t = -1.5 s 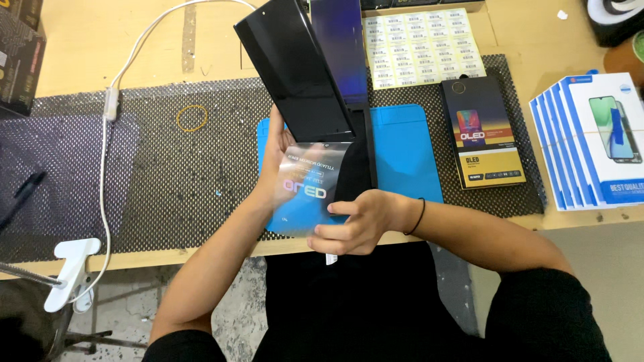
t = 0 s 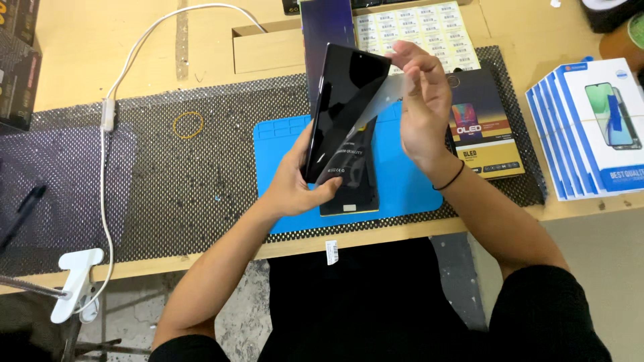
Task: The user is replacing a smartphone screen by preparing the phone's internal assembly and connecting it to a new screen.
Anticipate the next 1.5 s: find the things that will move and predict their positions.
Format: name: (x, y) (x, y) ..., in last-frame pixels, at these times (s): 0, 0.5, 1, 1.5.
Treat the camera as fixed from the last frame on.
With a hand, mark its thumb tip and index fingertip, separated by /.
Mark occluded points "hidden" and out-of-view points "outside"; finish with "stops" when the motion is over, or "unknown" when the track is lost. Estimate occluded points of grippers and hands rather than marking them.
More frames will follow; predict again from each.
black phone screen: (344, 109) (350, 99) (345, 87) (340, 77)
clear OLED protective film: (360, 126) (354, 105) (349, 97) (363, 114)
left hand: (340, 176)/(328, 113) (324, 153)/(300, 97) (320, 148)/(281, 91) (309, 139)/(262, 89)
right hand: (410, 72)/(404, 72) (421, 62)/(415, 59) (419, 61)/(417, 60) (430, 73)/(425, 71)

